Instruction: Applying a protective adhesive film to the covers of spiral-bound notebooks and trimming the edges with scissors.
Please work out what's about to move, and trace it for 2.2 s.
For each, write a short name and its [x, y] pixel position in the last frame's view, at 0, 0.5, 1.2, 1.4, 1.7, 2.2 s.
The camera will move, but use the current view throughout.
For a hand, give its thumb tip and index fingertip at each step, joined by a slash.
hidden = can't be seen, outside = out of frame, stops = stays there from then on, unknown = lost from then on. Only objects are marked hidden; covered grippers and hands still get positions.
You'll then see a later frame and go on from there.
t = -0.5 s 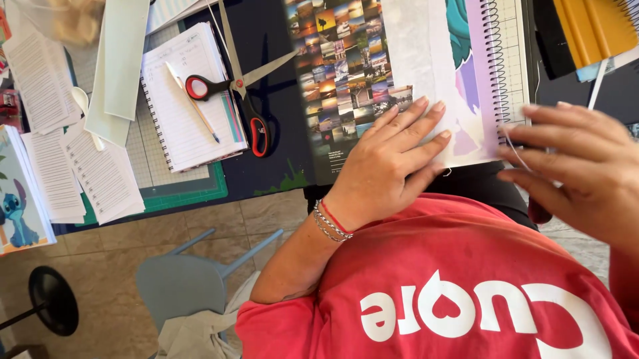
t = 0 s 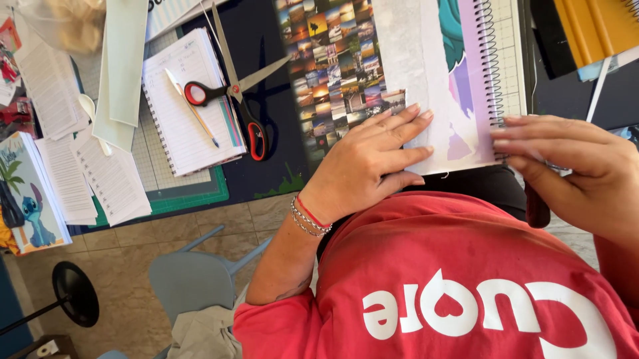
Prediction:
thin white strip of trimmed film: [539, 164] [516, 160] [470, 184] stops
left hand: [423, 177]/[429, 153] [426, 172]/[406, 169] [422, 146]/[420, 158] [436, 147]/[441, 155] [431, 161]/[430, 175] [439, 172]/[433, 171]
right hand: [508, 157]/[500, 145] [508, 157]/[496, 149] [515, 165]/[479, 158] [508, 171]/[479, 160] stops

